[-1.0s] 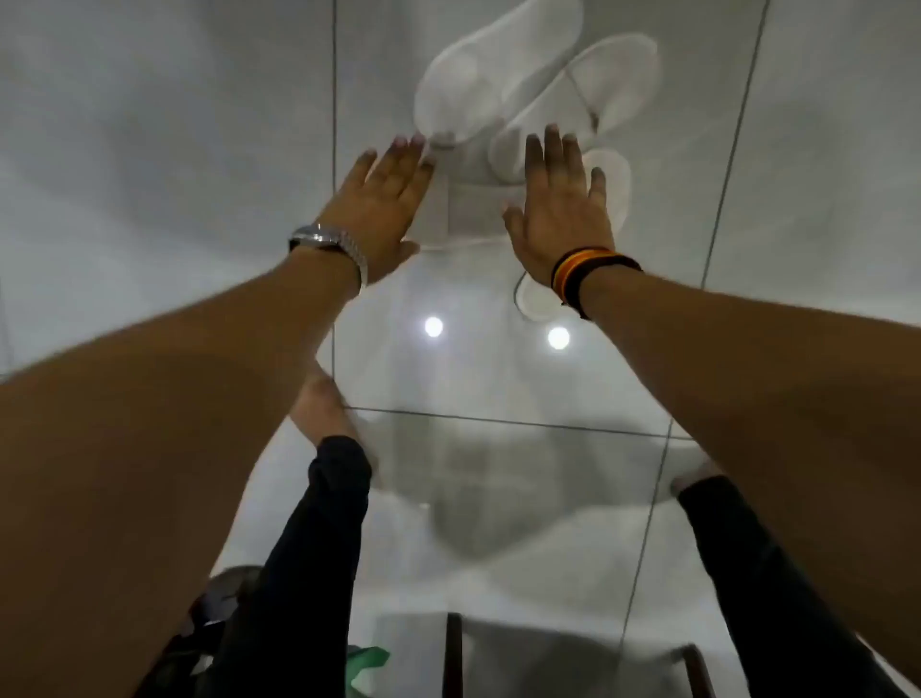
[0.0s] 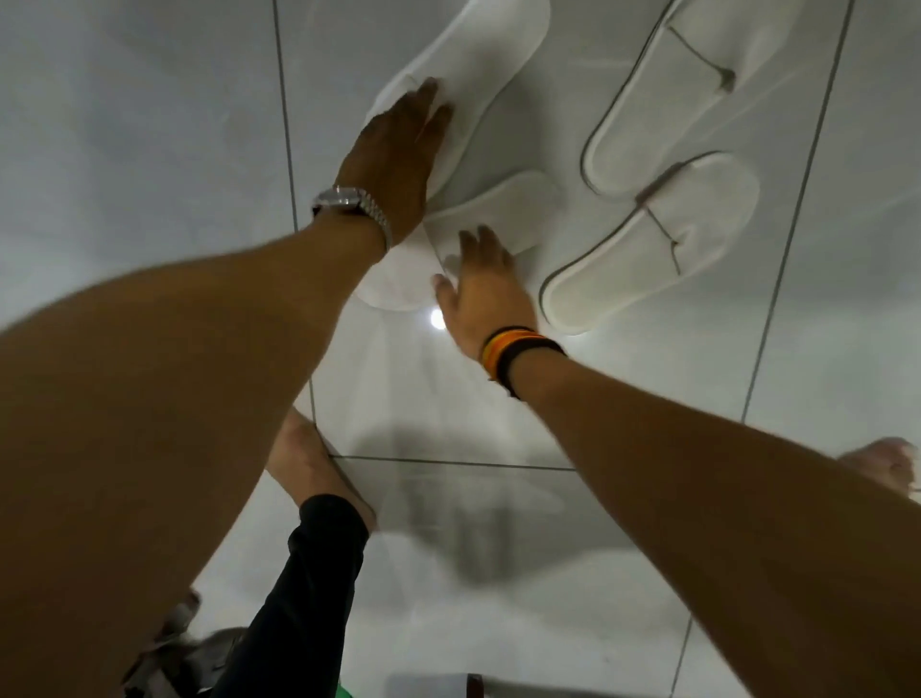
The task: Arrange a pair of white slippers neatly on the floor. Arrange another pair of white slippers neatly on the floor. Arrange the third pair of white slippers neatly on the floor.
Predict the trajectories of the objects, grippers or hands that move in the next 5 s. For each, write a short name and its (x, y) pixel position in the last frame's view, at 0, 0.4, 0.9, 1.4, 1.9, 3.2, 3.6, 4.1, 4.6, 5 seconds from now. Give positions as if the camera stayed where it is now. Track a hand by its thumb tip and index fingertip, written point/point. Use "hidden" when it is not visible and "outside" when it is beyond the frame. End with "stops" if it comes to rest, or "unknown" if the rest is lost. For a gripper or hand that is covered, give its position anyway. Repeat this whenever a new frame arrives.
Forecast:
white slipper: (453, 94) (369, 121) (357, 132) (325, 128) (325, 128) (325, 128) (325, 128) (325, 128) (266, 135) (137, 140)
white slipper: (460, 239) (483, 135) (448, 142) (417, 128) (417, 128) (417, 128) (417, 128) (417, 128) (356, 121) (227, 136)
white slipper: (684, 79) (684, 79) (684, 79) (684, 79) (684, 79) (661, 148) (692, 100) (673, 126) stops
white slipper: (651, 242) (651, 242) (651, 242) (651, 242) (651, 242) (758, 119) (800, 102) (812, 89) stops
left hand: (416, 176)/(438, 107) (361, 217)/(380, 147) (332, 234)/(345, 151) (358, 254)/(375, 165) (619, 238)/(651, 130) (649, 230)/(621, 177) (651, 213)/(652, 111) (613, 202)/(595, 111) (346, 236)/(300, 191) (231, 216)/(181, 171)
right hand: (440, 278)/(469, 233) (451, 214)/(473, 135) (457, 258)/(441, 185) (489, 234)/(487, 158) (734, 199)/(755, 108) (697, 206)/(759, 167) (748, 242)/(769, 158) (718, 243)/(747, 150) (407, 249)/(380, 182) (302, 256)/(269, 191)

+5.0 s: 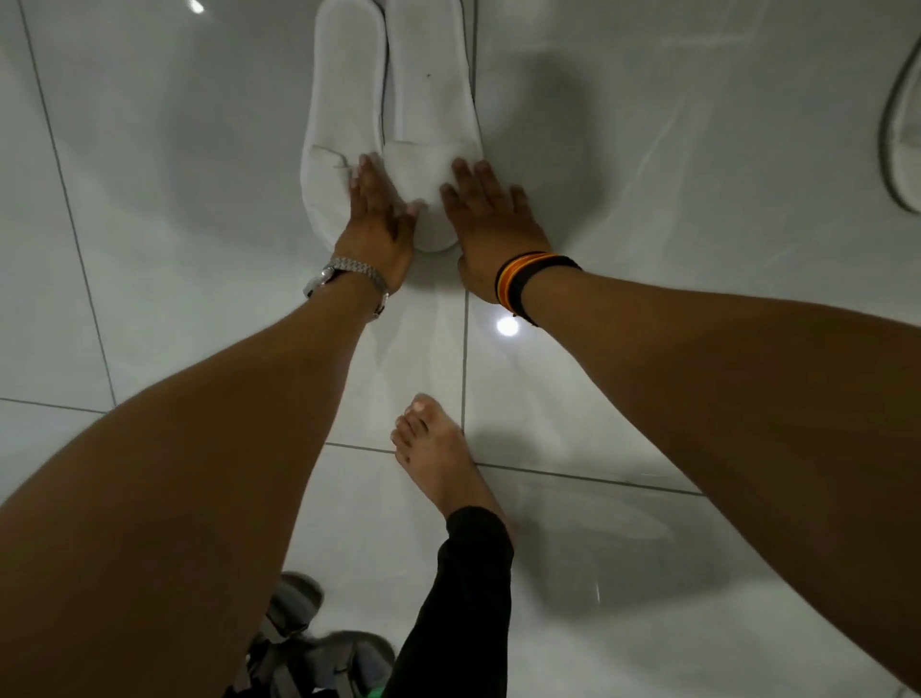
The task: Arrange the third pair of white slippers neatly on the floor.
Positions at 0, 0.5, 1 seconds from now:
white slipper: (343, 122) (327, 118) (425, 86)
white slipper: (432, 115) (418, 114) (498, 93)
left hand: (414, 204)/(367, 157) (405, 192)/(357, 142) (793, 179)/(785, 98)
right hand: (478, 246)/(450, 178) (490, 255)/(463, 181) outside

